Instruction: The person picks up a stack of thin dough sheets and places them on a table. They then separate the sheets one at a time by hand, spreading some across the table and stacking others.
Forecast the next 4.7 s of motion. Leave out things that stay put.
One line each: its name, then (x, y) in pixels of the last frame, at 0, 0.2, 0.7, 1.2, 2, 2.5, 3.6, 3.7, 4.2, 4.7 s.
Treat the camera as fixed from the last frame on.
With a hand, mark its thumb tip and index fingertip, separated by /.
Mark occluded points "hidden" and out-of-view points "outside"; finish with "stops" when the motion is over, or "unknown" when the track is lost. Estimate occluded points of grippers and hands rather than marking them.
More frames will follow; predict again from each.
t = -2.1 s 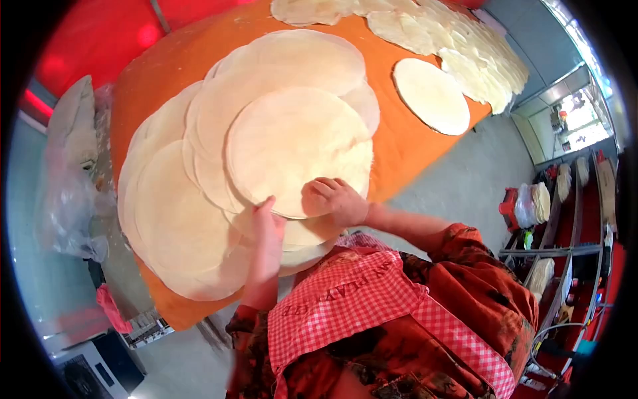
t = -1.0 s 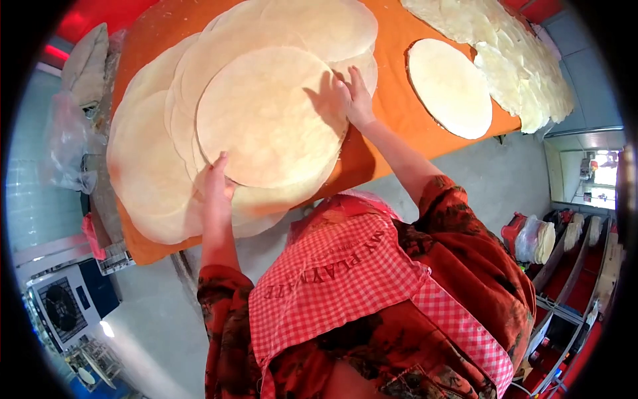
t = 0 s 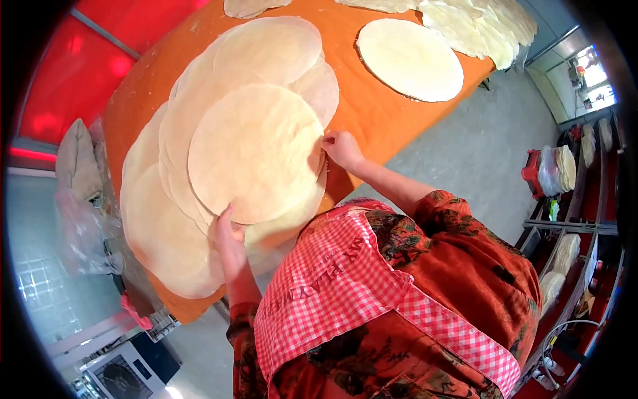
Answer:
stack of round dough sheets: (256, 153) (257, 153) (256, 153) (256, 152) (252, 152) (253, 154) (190, 136) (175, 121) (260, 140) (260, 137)
left hand: (231, 204)/(229, 200) (231, 204)/(229, 200) (231, 204)/(229, 199) (231, 204)/(227, 200) (230, 203)/(228, 199) (231, 205)/(230, 200) (196, 205)/(212, 193) (204, 203)/(217, 190) (240, 184)/(235, 181) (212, 194)/(227, 177)
right hand: (327, 144)/(326, 141) (325, 138)/(326, 137) (311, 128)/(317, 127) (320, 127)/(321, 129) (308, 119)/(307, 112) (312, 122)/(312, 117) (187, 128)/(178, 123) (175, 78)/(165, 73) (306, 96)/(303, 94) (300, 90)/(299, 92)

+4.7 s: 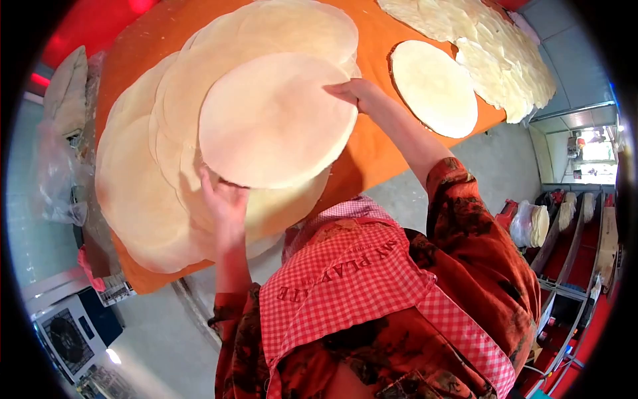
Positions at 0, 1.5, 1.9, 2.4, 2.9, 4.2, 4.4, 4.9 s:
stack of round dough sheets: (278, 121) (340, 105) (326, 111) (326, 123) (336, 124) (486, 92) (486, 93) (476, 85)
left hand: (210, 169)/(230, 153) (282, 163)/(279, 158) (283, 157)/(277, 150) (266, 169)/(258, 162) (270, 173)/(263, 162) (412, 95)/(407, 92) (407, 96)/(399, 89) (411, 97)/(404, 83)
right hand: (332, 86)/(328, 87) (376, 81)/(362, 79) (365, 100)/(365, 100) (364, 89)/(354, 93) (361, 97)/(360, 101) (474, 90)/(475, 93) (477, 94)/(480, 92) (484, 102)/(485, 100)

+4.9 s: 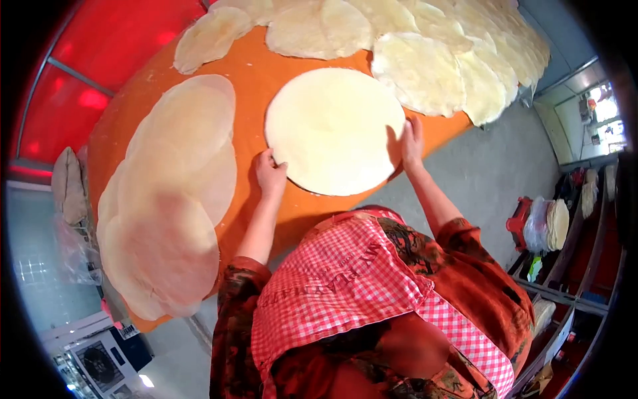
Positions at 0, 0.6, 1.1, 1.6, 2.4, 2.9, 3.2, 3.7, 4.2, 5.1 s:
stack of round dough sheets: (335, 131) (250, 171) stops
stack of round dough sheets: hidden hidden (136, 193) (103, 142) (171, 128) (106, 136) (144, 157) (137, 167) (101, 185) (159, 266)
left hand: (284, 164)/(273, 151) (176, 221)/(164, 220) (145, 236)/(148, 234) (167, 193)/(168, 190) (170, 172)/(175, 168) (153, 198)/(152, 200) (146, 201)/(145, 203) (138, 196)/(142, 194) (137, 245)/(138, 241) (178, 303)/(173, 299)
right hand: (405, 125)/(413, 117) (245, 141)/(249, 125) (166, 216)/(155, 209) (120, 132)/(118, 133) (186, 169)/(175, 156) (122, 128)/(118, 131) (163, 180)/(160, 177) (162, 188)/(150, 182) (112, 174)/(110, 174) (187, 293)/(182, 289)

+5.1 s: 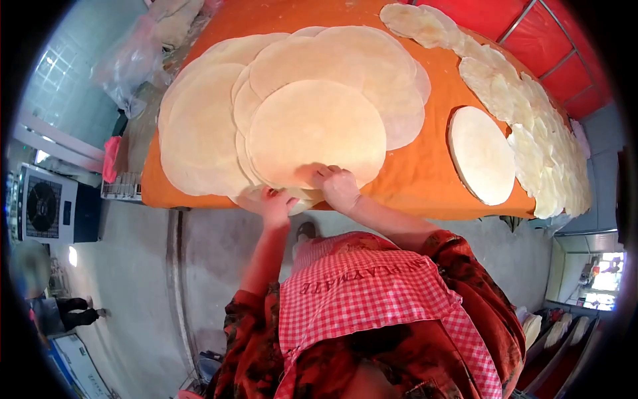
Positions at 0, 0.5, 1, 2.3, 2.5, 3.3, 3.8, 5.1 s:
stack of round dough sheets: (317, 135) (302, 123) (281, 4) (291, 58) (286, 58) (301, 61) (304, 57) (377, 96)
left hand: (288, 190)/(278, 182) (283, 177)/(287, 166) (243, 106)/(240, 100) (271, 89)/(270, 90) (278, 89)/(277, 92) (277, 94)/(278, 94) (278, 82)/(283, 81) (341, 118)/(341, 120)
right hand: (324, 185)/(319, 177) (313, 172)/(315, 162) (321, 27)/(311, 21) (309, 89)/(303, 84) (303, 85)/(295, 80) (309, 98)/(307, 93) (309, 83)/(308, 79) (365, 125)/(365, 117)

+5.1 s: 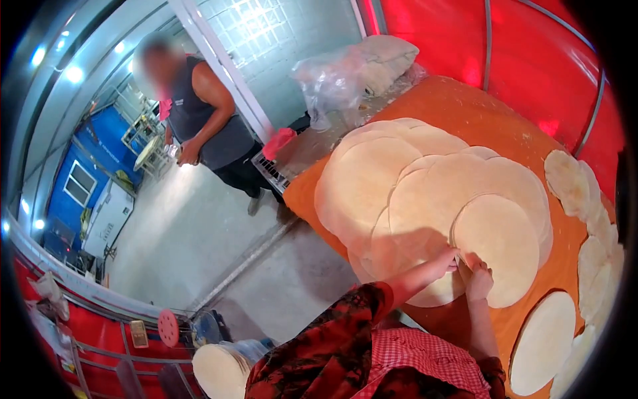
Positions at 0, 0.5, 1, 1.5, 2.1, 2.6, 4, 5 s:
stack of round dough sheets: (495, 248) (494, 240) (495, 237) (533, 192) (513, 191) (513, 193) (511, 188) (470, 184)
left hand: (460, 250)/(459, 251) (457, 245)/(460, 247) (460, 241)/(463, 247) (474, 209)/(476, 213) (482, 202)/(480, 202) (482, 209)/(477, 205) (480, 197)/(485, 198) (433, 200)/(433, 199)
right hand: (472, 267)/(476, 261) (463, 262)/(473, 259) (467, 264)/(472, 259) (550, 184)/(546, 177) (500, 223)/(500, 219) (498, 224)/(501, 216) (497, 217)/(501, 204) (463, 217)/(461, 213)

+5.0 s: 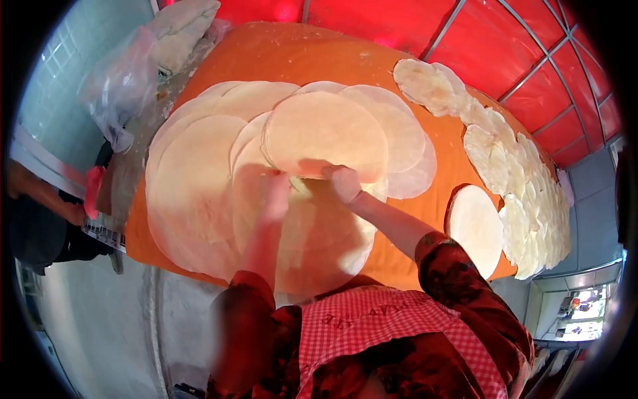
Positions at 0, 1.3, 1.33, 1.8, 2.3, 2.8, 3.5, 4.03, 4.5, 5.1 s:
stack of round dough sheets: (326, 136) (325, 142) (325, 142) (312, 139) (302, 182) (312, 185) (406, 49) (389, 123) (391, 121) (396, 84)
left hand: (287, 173)/(286, 171) (284, 166)/(295, 164) (284, 165)/(294, 163) (267, 239)/(254, 231) (266, 232)/(260, 229) (257, 221)/(267, 220) (339, 157)/(339, 156) (355, 145)/(354, 146) (358, 134)/(360, 138) (320, 155)/(314, 154)
right hand: (333, 177)/(328, 173) (322, 183)/(320, 171) (324, 180)/(321, 171) (322, 200)/(317, 197) (299, 234)/(297, 226) (293, 246)/(292, 217) (414, 80)/(408, 73) (375, 155)/(374, 149) (384, 159)/(391, 141) (404, 101)/(400, 98)

